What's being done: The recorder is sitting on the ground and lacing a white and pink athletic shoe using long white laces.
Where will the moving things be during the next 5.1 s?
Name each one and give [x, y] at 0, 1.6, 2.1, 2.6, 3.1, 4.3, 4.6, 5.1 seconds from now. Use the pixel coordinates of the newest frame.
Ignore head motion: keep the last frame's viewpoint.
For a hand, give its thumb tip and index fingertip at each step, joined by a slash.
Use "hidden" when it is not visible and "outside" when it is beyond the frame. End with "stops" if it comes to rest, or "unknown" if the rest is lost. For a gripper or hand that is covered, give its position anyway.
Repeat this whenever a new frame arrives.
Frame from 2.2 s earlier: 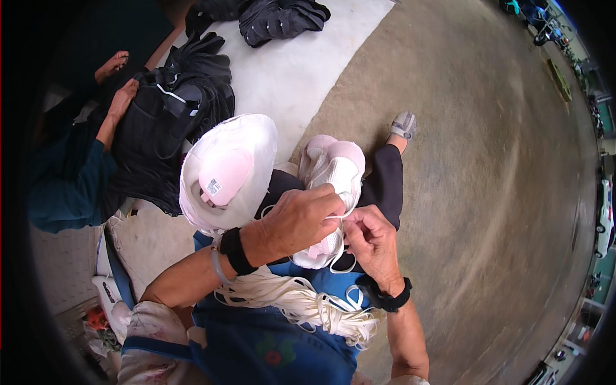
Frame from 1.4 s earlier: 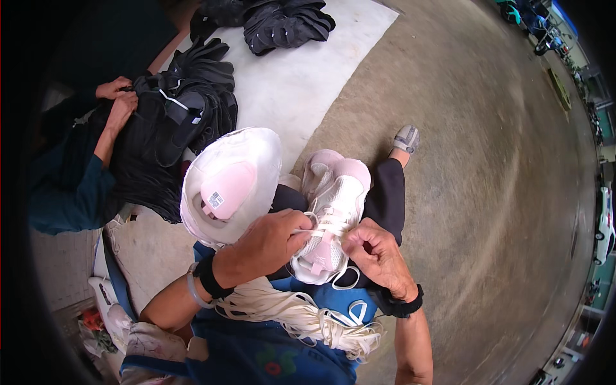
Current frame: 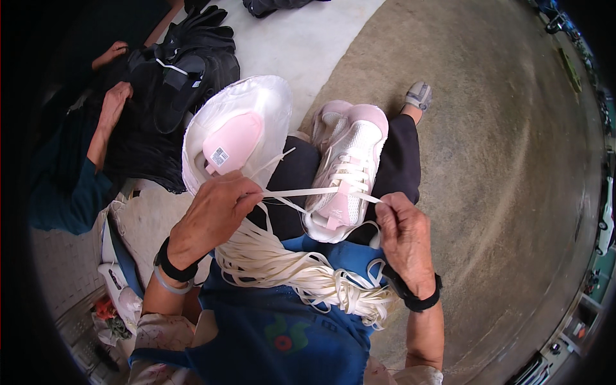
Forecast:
left hand: [253, 194]/[251, 192] [235, 222]/[247, 197] [298, 205]/[298, 204] [304, 201]/[304, 201] [315, 182]/[315, 182] [327, 185]/[322, 178] [322, 205]/[322, 177] [315, 202]/[326, 189]
right hand: [380, 207]/[380, 208] [376, 242]/[377, 229] [392, 244]/[392, 240] [368, 241]/[367, 234] [381, 215]/[382, 210] [371, 204]/[382, 195] [358, 211]/[373, 200] [359, 216]/[360, 197]

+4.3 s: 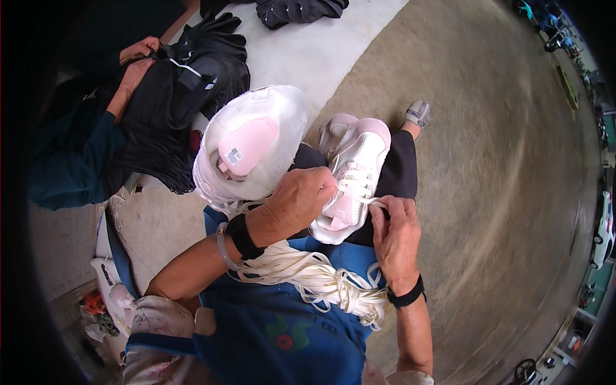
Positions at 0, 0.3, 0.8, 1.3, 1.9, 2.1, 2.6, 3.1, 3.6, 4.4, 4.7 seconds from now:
white shoelace: [352, 191] [351, 191] [356, 187] [398, 197] [402, 199] [397, 196] [349, 197] [351, 187] [348, 202] stops
left hand: [333, 189]/[328, 182] [327, 208]/[329, 182] [321, 204]/[331, 193] [333, 202]/[335, 196] [337, 196]/[337, 192] [328, 205]/[330, 199] [336, 250]/[347, 227] [306, 215]/[314, 222] [266, 200]/[268, 201] [298, 209]/[300, 190] [329, 185]/[329, 175]
right hand: [373, 208]/[382, 201] [360, 215]/[374, 205] [361, 220]/[362, 202] [351, 216]/[352, 201] [341, 217]/[337, 209] [342, 222]/[336, 216] [331, 252]/[326, 249] [368, 240]/[355, 244] [453, 259]/[445, 265] [400, 228]/[405, 216] [378, 213]/[378, 203]

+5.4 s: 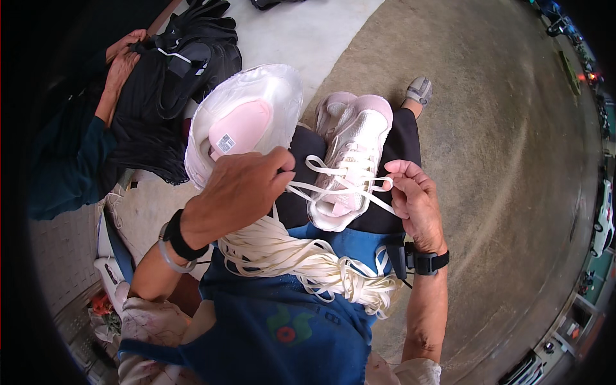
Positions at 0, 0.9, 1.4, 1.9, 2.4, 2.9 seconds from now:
left hand: [286, 175]/[281, 171] [299, 215]/[298, 216] [296, 187]/[292, 183] [303, 176]/[299, 175] [310, 176]/[304, 178] [307, 182]/[309, 181]
right hand: [396, 179]/[387, 166] [393, 203]/[395, 197] [399, 215]/[387, 205] [389, 214]/[377, 201] [382, 205]/[382, 199] [378, 203]/[378, 198]

